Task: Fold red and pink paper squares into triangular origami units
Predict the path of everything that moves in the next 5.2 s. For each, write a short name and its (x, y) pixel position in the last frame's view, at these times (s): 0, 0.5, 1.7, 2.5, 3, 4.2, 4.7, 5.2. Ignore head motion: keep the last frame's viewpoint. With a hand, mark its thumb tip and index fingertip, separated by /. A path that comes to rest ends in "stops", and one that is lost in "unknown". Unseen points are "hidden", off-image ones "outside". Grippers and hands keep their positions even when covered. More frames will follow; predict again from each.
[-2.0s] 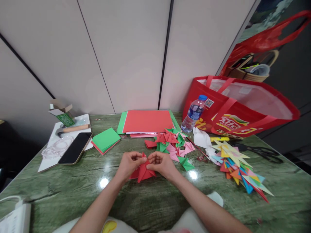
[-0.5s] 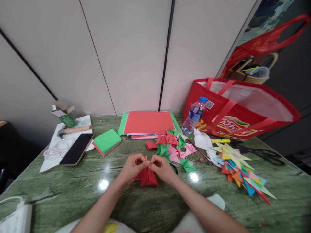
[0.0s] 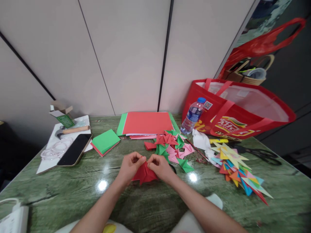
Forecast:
red folded origami paper: (145, 172) (127, 155) (142, 172) (137, 177) (135, 176) (148, 167) (148, 170) (147, 163)
left hand: (148, 158)/(144, 162) (125, 144)/(123, 147) (147, 167)/(144, 169) (143, 176)/(136, 177) (144, 173)/(137, 174) (148, 163)/(145, 165) (146, 166)/(144, 169) (145, 162)/(142, 167)
right hand: (149, 164)/(149, 167) (149, 163)/(150, 164) (145, 166)/(147, 162) (149, 168)/(147, 166) (150, 161)/(150, 161) (149, 160)/(149, 160) (148, 169)/(150, 163) (148, 166)/(152, 162)

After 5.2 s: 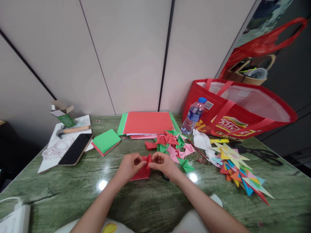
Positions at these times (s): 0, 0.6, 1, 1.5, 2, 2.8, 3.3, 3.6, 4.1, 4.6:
red folded origami paper: (148, 162) (147, 161) (148, 160) (148, 161) (147, 161) (148, 162) (149, 168) (148, 171) (151, 171) (148, 166)
left hand: (146, 162)/(143, 166) (146, 161)/(143, 165) (147, 160)/(144, 164) (148, 162)/(147, 160) (146, 161)/(145, 154) (147, 160)/(150, 162) (149, 163)/(147, 160) (150, 168)/(145, 164) (149, 163)/(148, 163) (149, 162)/(148, 165)
right hand: (149, 166)/(153, 162) (150, 163)/(153, 160) (150, 160)/(150, 157) (150, 163)/(150, 162) (149, 163)/(152, 164) (149, 163)/(154, 164) (148, 165)/(150, 161) (148, 165)/(148, 163) (148, 165)/(150, 167) (150, 165)/(151, 169)

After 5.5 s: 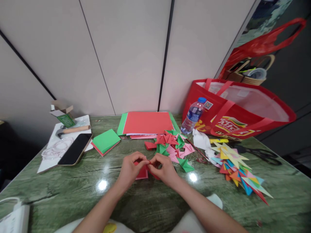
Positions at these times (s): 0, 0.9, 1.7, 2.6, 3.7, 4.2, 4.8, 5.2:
red folded origami paper: (148, 166) (150, 168) (149, 162) (149, 165) (150, 165) (149, 159) (150, 156) (151, 156)
left hand: (148, 161)/(148, 164) (152, 167)/(141, 172) (148, 164)/(153, 162) (151, 165)/(147, 174) (153, 167)/(153, 169) (147, 163)/(151, 159) (144, 163)/(151, 152) (142, 164)/(150, 154)
right hand: (149, 165)/(151, 168) (148, 163)/(152, 162) (153, 163)/(151, 164) (152, 162)/(152, 161) (149, 162)/(151, 161) (151, 161)/(152, 158) (154, 157)/(152, 153) (154, 157)/(152, 153)

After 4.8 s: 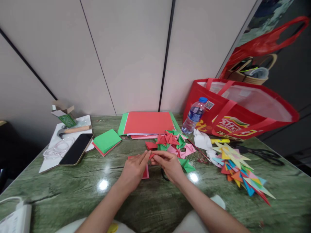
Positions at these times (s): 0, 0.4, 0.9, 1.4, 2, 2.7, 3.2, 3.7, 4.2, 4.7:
red folded origami paper: (151, 156) (152, 156) (152, 157) (154, 156) (152, 162) (152, 170) (150, 166) (148, 164) (148, 162) (149, 160)
left hand: (145, 163)/(152, 152) (143, 164)/(151, 154) (144, 165)/(153, 155) (143, 167)/(154, 156) (153, 165)/(157, 167) (155, 166)/(148, 172) (152, 163)/(149, 167) (150, 162)/(146, 165) (152, 164)/(149, 166) (150, 158)/(152, 165)
right hand: (155, 157)/(153, 153) (155, 157)/(153, 153) (155, 157)/(154, 155) (155, 157)/(155, 156) (155, 157)/(153, 156) (154, 156)/(155, 154) (150, 162)/(151, 160) (152, 165)/(149, 161) (152, 167)/(151, 164) (152, 162)/(156, 159)

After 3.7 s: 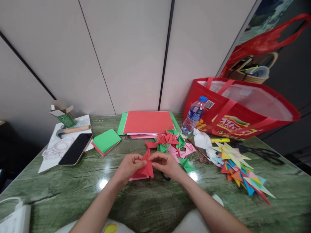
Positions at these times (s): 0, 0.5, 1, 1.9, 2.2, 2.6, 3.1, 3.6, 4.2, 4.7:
red folded origami paper: (147, 164) (148, 162) (149, 160) (149, 158) (149, 159) (149, 159) (151, 161) (149, 162) (152, 162) (151, 160)
left hand: (150, 162)/(146, 165) (152, 164)/(148, 166) (149, 158)/(152, 165) (152, 163)/(154, 164) (155, 166)/(154, 163) (156, 167)/(156, 165) (154, 175)/(158, 165) (152, 163)/(153, 166) (154, 168)/(150, 175) (153, 166)/(152, 174)
right hand: (152, 165)/(149, 161) (151, 167)/(151, 164) (152, 163)/(155, 159) (153, 161)/(151, 161) (152, 162)/(149, 160) (151, 164)/(150, 160) (157, 161)/(154, 155) (154, 164)/(151, 159) (150, 163)/(152, 153) (150, 161)/(150, 157)

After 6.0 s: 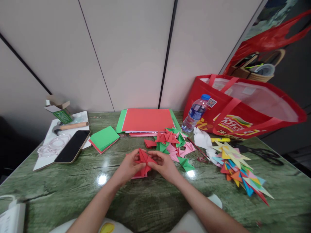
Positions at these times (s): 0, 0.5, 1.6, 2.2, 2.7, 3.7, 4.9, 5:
red folded origami paper: (145, 161) (146, 162) (142, 167) (143, 166) (144, 166) (143, 165) (147, 167) (148, 167)
left hand: (149, 164)/(148, 153) (149, 163)/(147, 155) (150, 159)/(149, 163) (149, 158)/(147, 161) (148, 158)/(146, 159) (149, 157)/(150, 156) (148, 160)/(149, 161) (148, 160)/(150, 160)
right hand: (147, 164)/(147, 154) (152, 155)/(151, 160) (149, 164)/(148, 160) (150, 166)/(147, 162) (153, 164)/(149, 163) (150, 162)/(149, 159) (151, 161)/(146, 153) (151, 161)/(147, 152)

